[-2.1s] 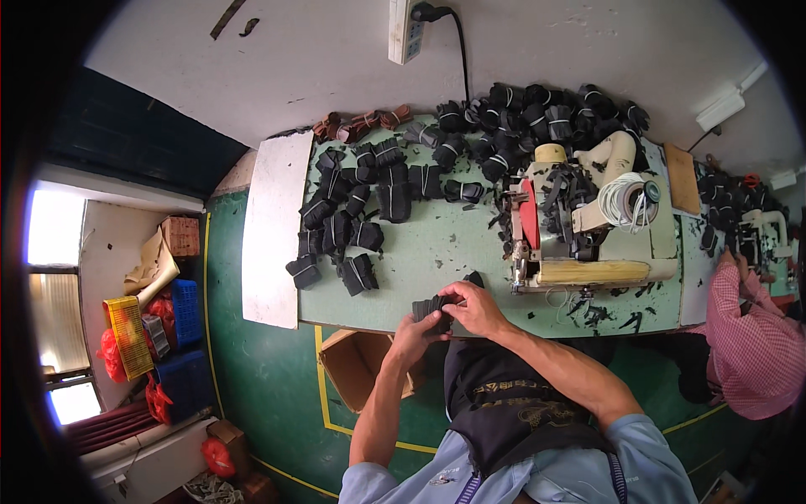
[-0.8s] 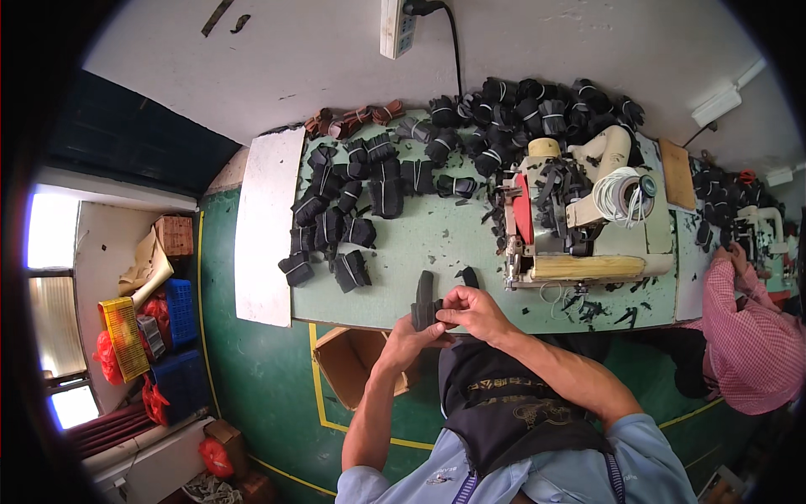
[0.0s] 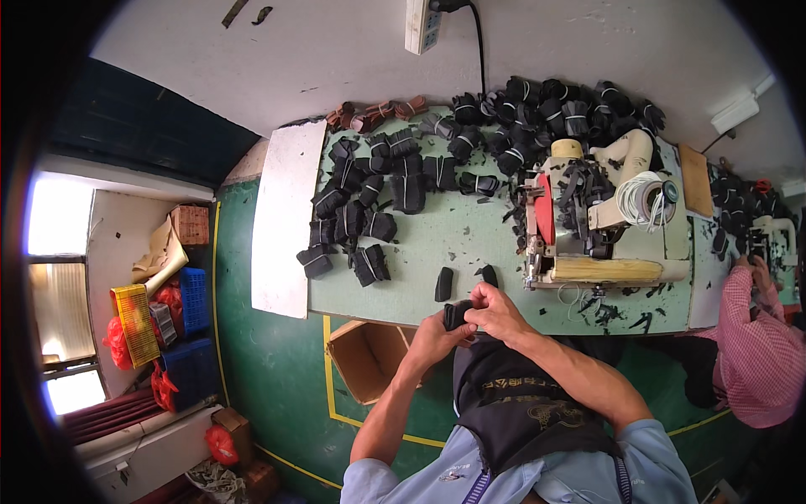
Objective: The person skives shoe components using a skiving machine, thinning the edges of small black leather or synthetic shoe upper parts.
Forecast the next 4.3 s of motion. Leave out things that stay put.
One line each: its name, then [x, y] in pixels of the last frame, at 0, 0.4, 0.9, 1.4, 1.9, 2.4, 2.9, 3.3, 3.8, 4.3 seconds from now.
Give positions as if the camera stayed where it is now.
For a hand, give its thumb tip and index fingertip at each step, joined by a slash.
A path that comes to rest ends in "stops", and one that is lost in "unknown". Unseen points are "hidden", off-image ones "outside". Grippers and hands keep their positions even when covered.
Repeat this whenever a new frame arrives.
stack of black leather shoe pieces: [456, 314] [459, 310] [439, 303] [444, 304] [434, 303] [442, 300] [473, 314] [498, 311] [519, 315] [521, 298]
left hand: [473, 324]/[469, 317] [468, 315]/[472, 313] [450, 303]/[457, 298] [455, 307]/[457, 315] [443, 302]/[446, 309] [457, 319]/[447, 288] [489, 331]/[473, 319] [504, 326]/[488, 319] [511, 325]/[508, 306] [512, 301]/[509, 297]
right hand: [466, 315]/[471, 306] [468, 311]/[473, 302] [489, 277]/[488, 259] [460, 304]/[454, 292] [450, 300]/[450, 290] [439, 316]/[451, 304] [484, 318]/[491, 311] [503, 313]/[507, 305] [520, 322]/[516, 293] [544, 297]/[546, 287]

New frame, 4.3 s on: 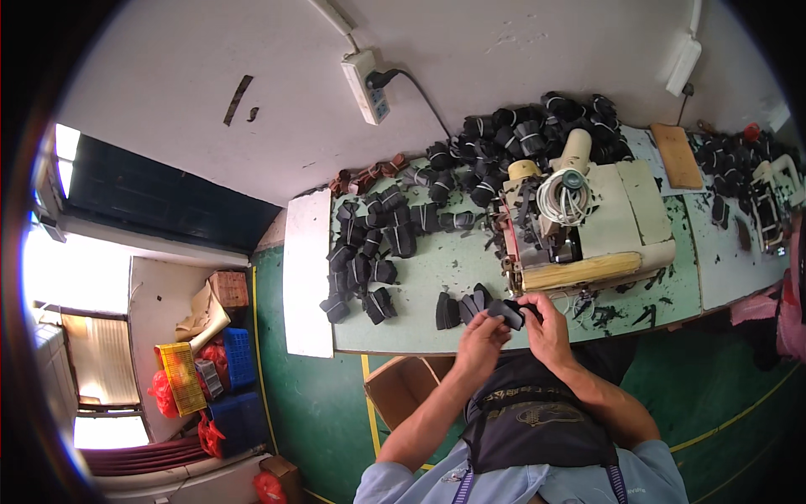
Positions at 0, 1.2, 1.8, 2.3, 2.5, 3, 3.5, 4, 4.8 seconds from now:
stack of black leather shoe pieces: [505, 314] [526, 273] [521, 271] [526, 269] [531, 268] [526, 269] [577, 260] [571, 257] [595, 239]
left hand: [498, 318]/[494, 315] [517, 266]/[515, 269] [513, 264]/[511, 263] [520, 260]/[516, 260] [524, 263]/[524, 261] [521, 261]/[519, 262] [519, 259]/[515, 261] [524, 253]/[521, 252] [440, 304]/[432, 300]
right hand: [525, 309]/[526, 300] [560, 269]/[565, 263] [577, 266]/[574, 260] [571, 264]/[569, 256] [569, 261]/[570, 251] [572, 262]/[573, 255] [571, 263]/[572, 254] [567, 261]/[566, 248] [604, 252]/[603, 234]

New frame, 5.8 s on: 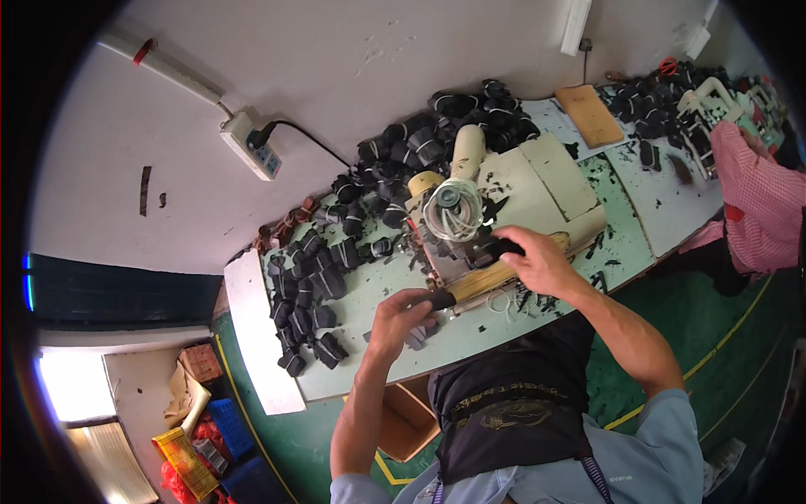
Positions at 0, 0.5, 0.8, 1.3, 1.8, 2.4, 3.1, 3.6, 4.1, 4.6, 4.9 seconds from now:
stack of black leather shoe pieces: [504, 248] [493, 263] [503, 260] [505, 257] [487, 280] [452, 292] [446, 289] [450, 291] [455, 286] [461, 286] [445, 290]
left hand: [426, 303]/[428, 297] [456, 272]/[452, 277] [443, 277]/[440, 277] [450, 268]/[447, 265] [499, 313]/[474, 283] [445, 287]/[449, 279] [445, 277]/[446, 277] [450, 278]/[450, 276] [453, 275]/[453, 274] [461, 267]/[453, 266] [444, 277]/[443, 275]
right hand: [506, 255]/[498, 235] [495, 271]/[485, 255] [504, 268]/[497, 253] [504, 265]/[496, 248] [492, 290]/[482, 270] [492, 279]/[490, 273] [501, 263]/[498, 259] [503, 261]/[501, 252] [500, 263]/[498, 251] [492, 262]/[488, 256] [502, 263]/[498, 254]

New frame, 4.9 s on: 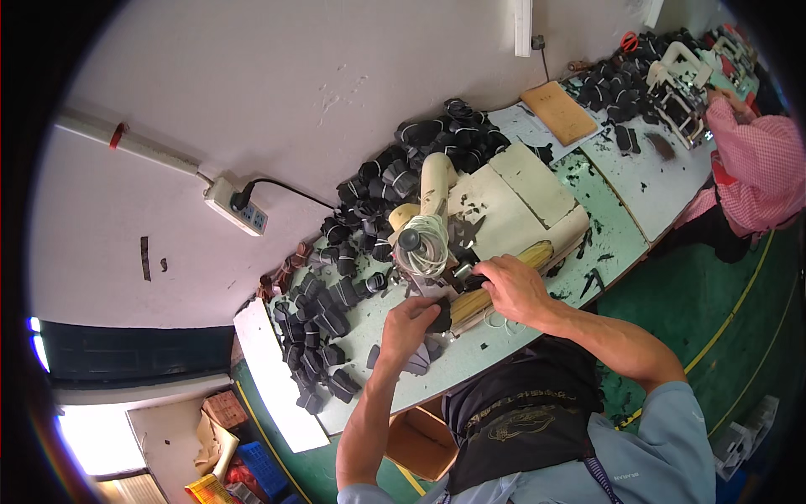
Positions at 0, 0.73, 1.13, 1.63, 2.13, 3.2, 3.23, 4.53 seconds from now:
stack of black leather shoe pieces: [440, 316] [437, 321] [444, 315] [442, 315] [446, 309] [479, 291] [478, 291] [496, 248]
left hand: [436, 305]/[436, 302] [433, 318]/[432, 314] [441, 308]/[437, 311] [435, 305]/[436, 303] [440, 310]/[439, 298] [437, 302]/[434, 301] [439, 300]/[435, 299] [384, 324]/[379, 316]
right hand: [489, 282]/[483, 275] [501, 292]/[490, 285] [494, 293]/[489, 284] [491, 286]/[483, 277] [491, 290]/[483, 282] [488, 291]/[479, 281] [487, 291]/[477, 282] [508, 255]/[498, 236]

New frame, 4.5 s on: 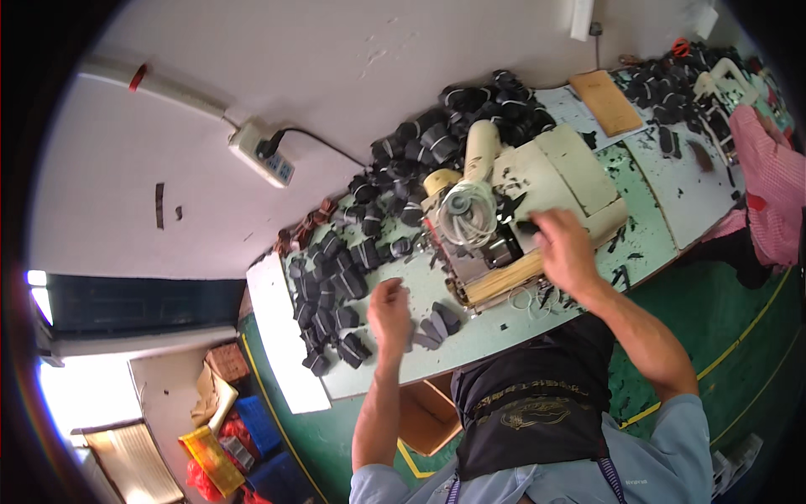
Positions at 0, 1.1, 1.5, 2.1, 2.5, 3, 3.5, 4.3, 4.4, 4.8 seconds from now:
stack of black leather shoe pieces: [528, 228] [551, 211] stops
bunch of black leather shoe pieces: [437, 325] [431, 328] [433, 330] [431, 331] [431, 332] [435, 330] [457, 331] [454, 321] stops
left hand: [402, 292]/[398, 283] [400, 332]/[393, 322] [401, 331]/[391, 319] [413, 342]/[399, 330] [415, 342]/[399, 334] [431, 345]/[421, 346] [441, 349]/[433, 343] [465, 344]/[463, 332] [456, 337]/[454, 324] [442, 323]/[436, 316]
right hand: [543, 237]/[536, 216] [446, 325]/[448, 302] [451, 323]/[450, 309] [449, 328]/[447, 311] [450, 325]/[447, 308] [452, 331]/[454, 316] [466, 343]/[468, 333] [489, 343]/[479, 335] [493, 344]/[484, 336] [500, 341]/[492, 332]

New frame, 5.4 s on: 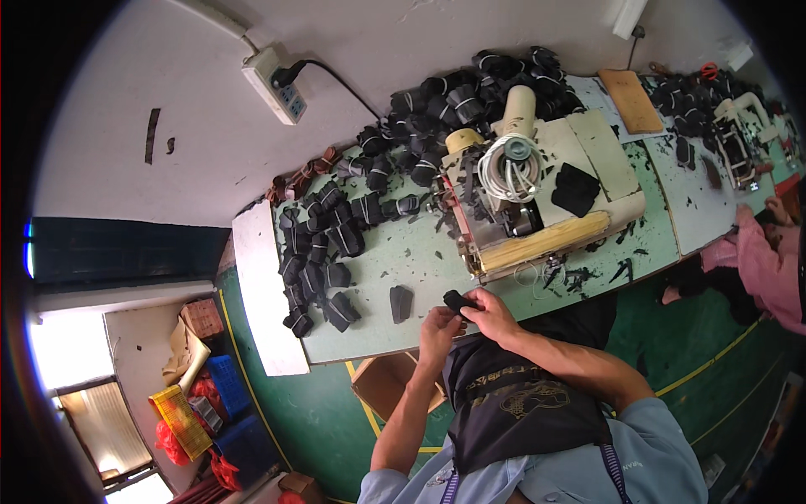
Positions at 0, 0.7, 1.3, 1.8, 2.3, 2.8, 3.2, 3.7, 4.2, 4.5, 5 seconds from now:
small stack of black leather pieces: [401, 304] [408, 301] [430, 303] hidden hidden hidden hidden hidden hidden hidden hidden
bunch of black leather shoe pieces: [457, 304] [451, 306] [442, 305] [438, 310] [442, 308] [440, 311] [458, 308] [481, 261] [481, 254] stops
left hand: [454, 316]/[453, 312] [411, 310]/[396, 300] [436, 314]/[437, 305] [441, 320]/[427, 287] [448, 319]/[433, 288] [447, 317]/[435, 296] [449, 319]/[451, 296] [478, 253]/[478, 255] [479, 241]/[479, 247] [484, 240]/[482, 242] [477, 244]/[478, 245]
right hand: [462, 312]/[460, 298] [465, 313]/[459, 297] [445, 313]/[439, 304] [456, 316]/[436, 299] [453, 313]/[433, 288] [452, 315]/[429, 292] [466, 309]/[472, 290] [513, 261]/[519, 258] [530, 236]/[527, 225] [527, 233]/[523, 227] [530, 232]/[529, 219]

